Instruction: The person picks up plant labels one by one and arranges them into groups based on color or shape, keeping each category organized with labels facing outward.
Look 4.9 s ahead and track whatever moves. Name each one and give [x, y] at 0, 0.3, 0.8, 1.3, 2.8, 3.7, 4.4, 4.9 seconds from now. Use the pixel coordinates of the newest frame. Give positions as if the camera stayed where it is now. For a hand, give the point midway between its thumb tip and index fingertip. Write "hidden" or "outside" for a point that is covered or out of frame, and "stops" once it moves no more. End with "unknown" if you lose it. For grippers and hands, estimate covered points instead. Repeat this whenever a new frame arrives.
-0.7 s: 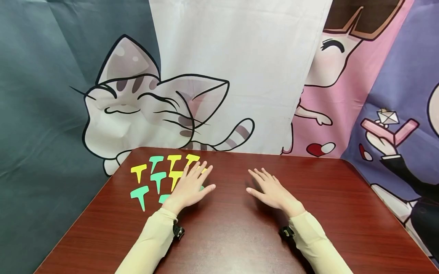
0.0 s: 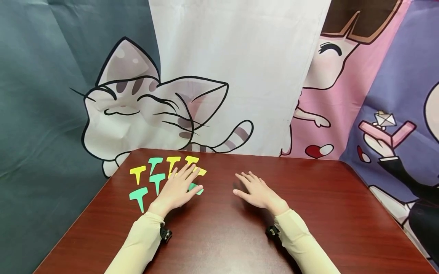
left hand: [200, 179] [195, 179] [186, 181] [174, 185] [148, 197] [136, 206] [134, 210] [133, 213]
right hand: [234, 184] [229, 186] [222, 188] [215, 192] [201, 195] [197, 197] [192, 199] [189, 200]

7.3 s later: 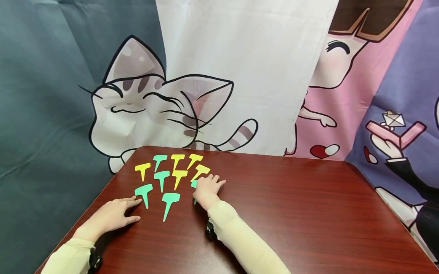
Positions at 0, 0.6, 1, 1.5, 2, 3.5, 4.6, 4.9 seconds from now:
green T-shaped plant label: [194, 186] [195, 186] [195, 186] [196, 187] [195, 187] [195, 182] [212, 175] [219, 173]
right hand: [197, 192] [201, 191] [202, 192] [201, 195] [201, 196] [202, 194] [213, 185] [221, 183]

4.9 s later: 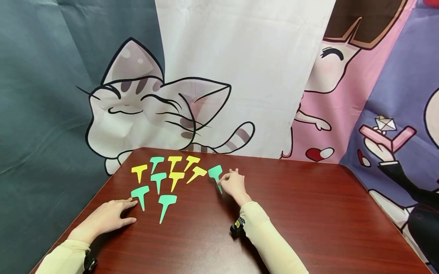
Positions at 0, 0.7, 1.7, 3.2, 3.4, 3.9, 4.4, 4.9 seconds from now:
green T-shaped plant label: [216, 174] [234, 174] [254, 173] [283, 176] [285, 177] [290, 177] [294, 179] [297, 180]
right hand: [218, 185] [237, 183] [257, 183] [286, 186] [287, 186] [293, 187] [298, 189] [302, 191]

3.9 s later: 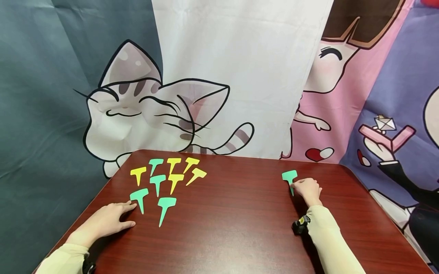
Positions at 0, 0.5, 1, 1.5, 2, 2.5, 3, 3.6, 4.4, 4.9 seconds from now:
green T-shaped plant label: [290, 178] [294, 179] stops
right hand: [293, 188] [298, 190] [302, 192] [304, 193] [303, 192] [302, 192] [303, 189] [303, 181] [299, 185] [299, 185]

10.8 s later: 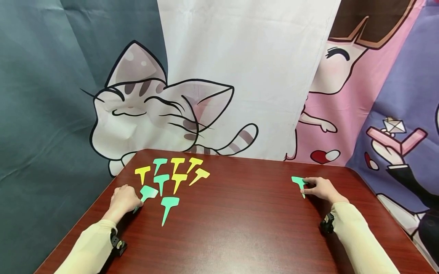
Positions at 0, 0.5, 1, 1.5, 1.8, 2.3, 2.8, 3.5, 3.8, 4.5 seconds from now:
green T-shaped plant label: [147, 195] [147, 194] [148, 193] [153, 190] [164, 188] [177, 186] [192, 182] [213, 178] [222, 177] [243, 176]
left hand: [135, 205] [134, 208] [135, 206] [142, 203] [154, 199] [168, 196] [184, 192] [207, 187] [217, 186] [235, 183]

